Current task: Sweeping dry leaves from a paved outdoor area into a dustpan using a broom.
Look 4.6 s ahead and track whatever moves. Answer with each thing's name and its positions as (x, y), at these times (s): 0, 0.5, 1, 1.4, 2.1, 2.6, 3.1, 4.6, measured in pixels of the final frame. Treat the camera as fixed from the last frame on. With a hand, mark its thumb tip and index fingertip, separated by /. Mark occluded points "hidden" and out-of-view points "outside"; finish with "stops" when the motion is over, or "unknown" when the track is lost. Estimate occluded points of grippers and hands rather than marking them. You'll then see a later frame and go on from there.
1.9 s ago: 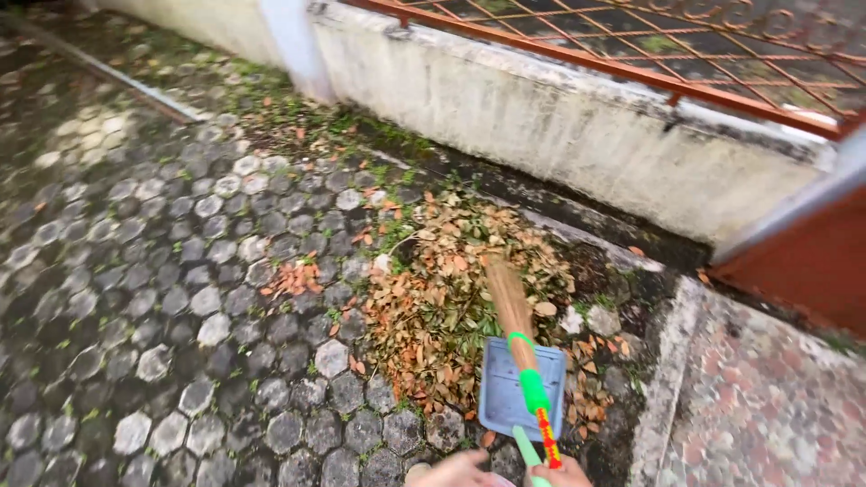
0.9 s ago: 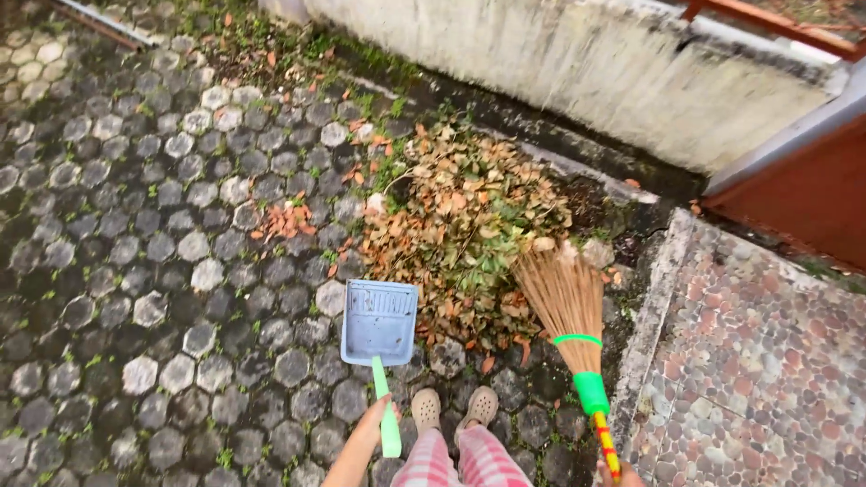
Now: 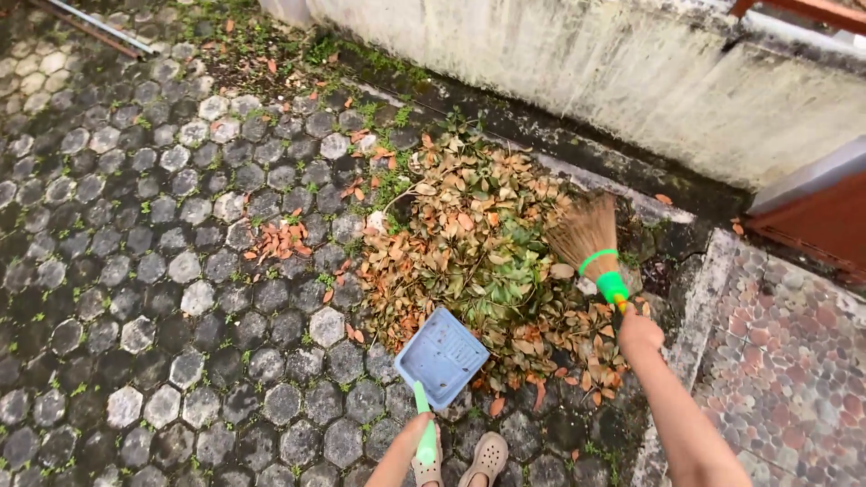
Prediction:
straw broom with green collar and red-yellow handle: (601, 264) (566, 320) (623, 327) (593, 286) (472, 257) (435, 295) (475, 218) (514, 238)
blue dustpan with light green handle: (440, 361) (446, 361) (436, 366) (378, 327) (366, 292) (360, 294) (360, 300) (429, 307)
left hand: (431, 409)/(437, 416) (437, 416)/(439, 428) (421, 430)/(423, 437) (366, 390)/(362, 403) (369, 330)/(367, 341) (360, 341)/(358, 345) (352, 359)/(354, 366) (447, 362)/(451, 364)
right hand: (627, 331)/(630, 307) (658, 398)/(620, 358) (670, 442)/(675, 400) (632, 386)/(643, 356) (529, 331)/(518, 299) (505, 387)/(477, 340) (522, 310)/(529, 277) (622, 268)/(582, 253)

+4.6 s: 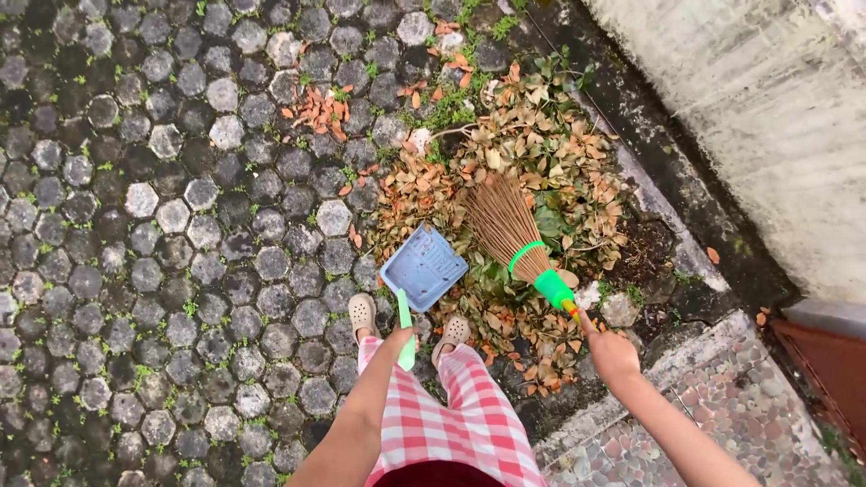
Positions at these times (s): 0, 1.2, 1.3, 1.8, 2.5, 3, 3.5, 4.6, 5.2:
straw broom with green collar and red-yellow handle: (530, 262) (421, 163) (416, 184) (380, 251) (421, 196) (393, 237) (384, 258) (484, 233) (514, 230)
blue dustpan with light green handle: (422, 271) (328, 245) (328, 244) (325, 248) (325, 247) (320, 243) (307, 252) (347, 233) (350, 241)
small bunch of dry leaves: hidden (374, 187) (374, 187) (354, 186) (364, 189) (336, 204) (312, 236) (378, 220) (378, 224)
left hand: (413, 329)/(416, 331) (334, 294)/(327, 300) (335, 296)/(332, 304) (339, 297)/(340, 305) (326, 289)/(329, 296) (316, 289)/(318, 294) (306, 304)/(302, 312) (323, 322)/(320, 328) (332, 337)/(320, 340)
right hand: (611, 353)/(585, 315) (458, 221)/(451, 199) (458, 232)/(447, 214) (443, 308)/(428, 286) (466, 280)/(461, 248) (456, 291)/(438, 268) (466, 333)/(439, 293) (531, 344)/(539, 306) (564, 340)/(573, 304)

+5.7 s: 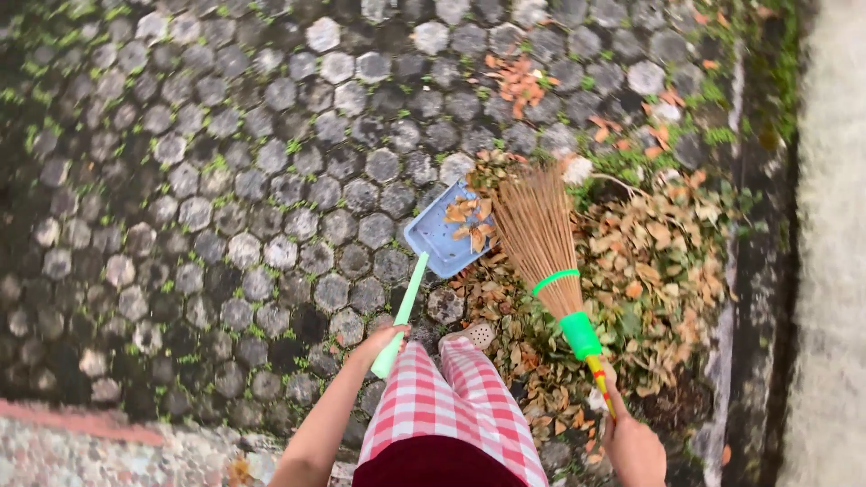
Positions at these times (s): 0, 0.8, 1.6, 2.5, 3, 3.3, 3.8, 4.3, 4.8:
straw broom with green collar and red-yellow handle: (560, 291) (406, 401) (348, 453) (336, 287) (366, 325) (324, 281) (292, 347) (316, 396) (301, 395)
blue dustpan with light green handle: (447, 233) (302, 376) (262, 429) (267, 410) (253, 427) (262, 432) (291, 437) (312, 438) (321, 438)
small bunch of dry leaves: (468, 221) (314, 347) (283, 400) (292, 396) (275, 414) (284, 420) (314, 423) (336, 419) (343, 416)
left hand: (413, 329)/(412, 330) (357, 451)/(361, 453) outside outside outside outside (334, 474)/(338, 477) (345, 462)/(357, 458) (356, 473)/(366, 476)
right hand: (607, 418)/(613, 378) (527, 475)/(499, 434) outside/(428, 471) (402, 324)/(396, 301) (432, 347)/(424, 328) (390, 307)/(380, 288) (361, 370)/(350, 353) (385, 399)/(363, 389) (372, 392)/(347, 386)

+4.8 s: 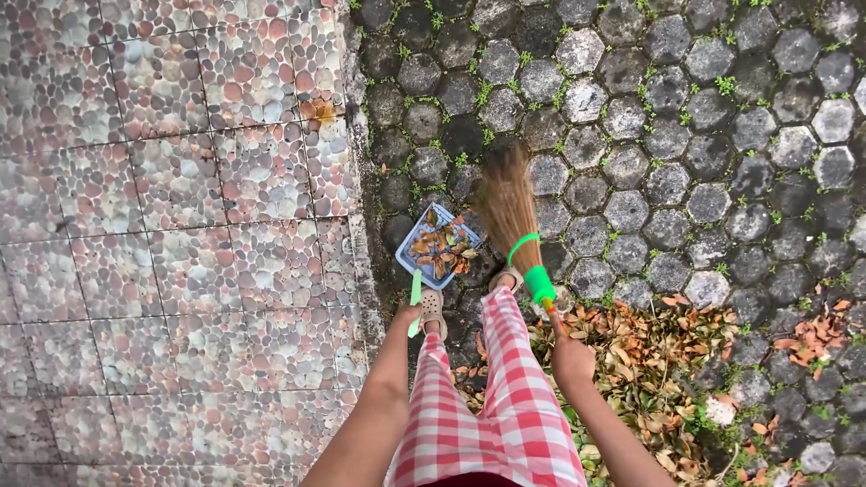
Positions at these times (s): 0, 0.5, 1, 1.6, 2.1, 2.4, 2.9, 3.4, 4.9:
straw broom with green collar and red-yellow handle: (525, 253) (532, 297) (571, 378) outside outside outside outside outside hidden
blue dustpan with light green handle: (436, 248) (431, 252) (442, 271) (495, 330) (606, 398) (675, 438) (722, 435) (757, 418) (750, 400)
small bunch of dry leaves: (441, 248) (438, 252) (448, 273) (501, 334) (611, 402) (680, 442) (724, 441) (757, 425) (753, 408)
left hand: (421, 303)/(413, 307) (421, 318)/(418, 325) (397, 339)/(385, 348) (455, 351)/(439, 359) (517, 393)/(506, 394) (579, 424)/(564, 406) (641, 400)/(630, 395) (685, 372)/(675, 361) (690, 357)/(678, 349)
right hand: (574, 357)/(558, 314) (574, 420)/(575, 383) outside/(565, 468) outside outside outside outside outside unknown

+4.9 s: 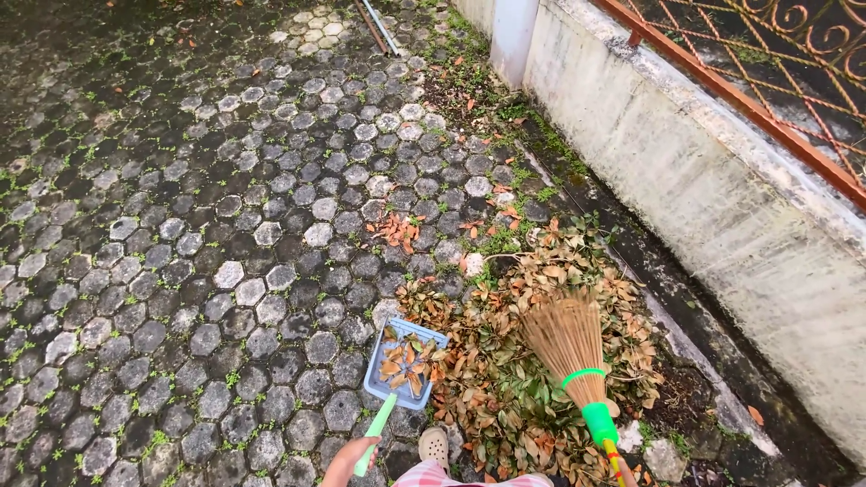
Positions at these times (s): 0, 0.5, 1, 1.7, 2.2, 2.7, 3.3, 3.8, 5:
straw broom with green collar and red-yellow handle: hidden hidden hidden (576, 392) (587, 394) outside outside outside outside
blue dustpan with light green handle: (405, 367) (394, 376) (393, 379) (397, 372) (382, 370) (425, 359) outside outside outside
small bunch of dry leaves: (410, 361) (399, 371) (396, 373) (402, 367) (387, 366) (432, 358) outside outside outside
left hand: (383, 436)/(384, 442) (380, 445)/(377, 455) (377, 450)/(379, 456) (377, 444)/(377, 450) (358, 440)/(359, 445) (379, 422)/(369, 428) outside outside outside

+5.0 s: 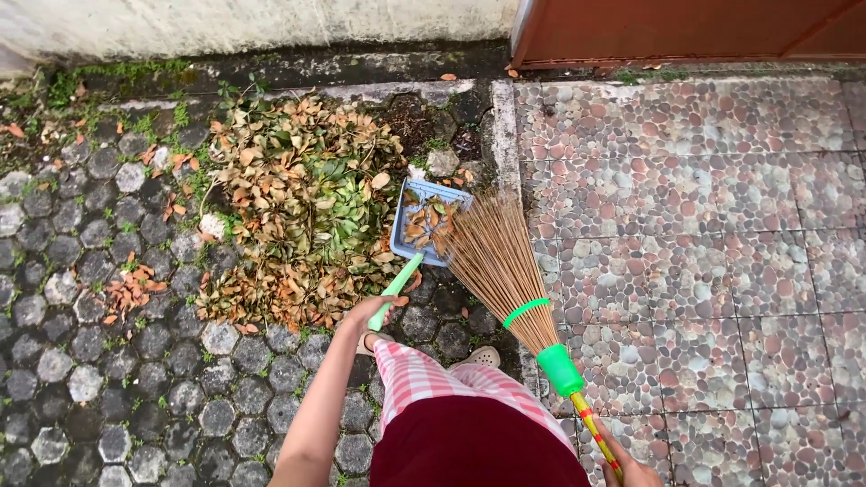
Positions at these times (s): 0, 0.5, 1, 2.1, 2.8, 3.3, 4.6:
straw broom with green collar and red-yellow handle: (532, 322) (523, 325) (533, 339) (453, 276) (386, 226) (341, 176) (296, 250)
blue dustpan with light green handle: (428, 225) (409, 217) (366, 214) (270, 297) (212, 298) (226, 271) (235, 286)
small bunch of dry leaves: (430, 222) (414, 212) (369, 209) (274, 291) (213, 293) (229, 268) (236, 280)
left hand: (398, 297)/(401, 301) (376, 285)/(381, 289) (353, 289)/(360, 291) (280, 368)/(289, 370) (239, 365)/(243, 371) (256, 315)/(263, 322) (259, 331)/(258, 338)
right hand: (601, 460)/(601, 415) (601, 457)/(593, 409) (615, 471)/(607, 423) (539, 363)/(527, 326) (442, 270)/(434, 243) (395, 224)/(387, 200) (392, 262)/(361, 251)

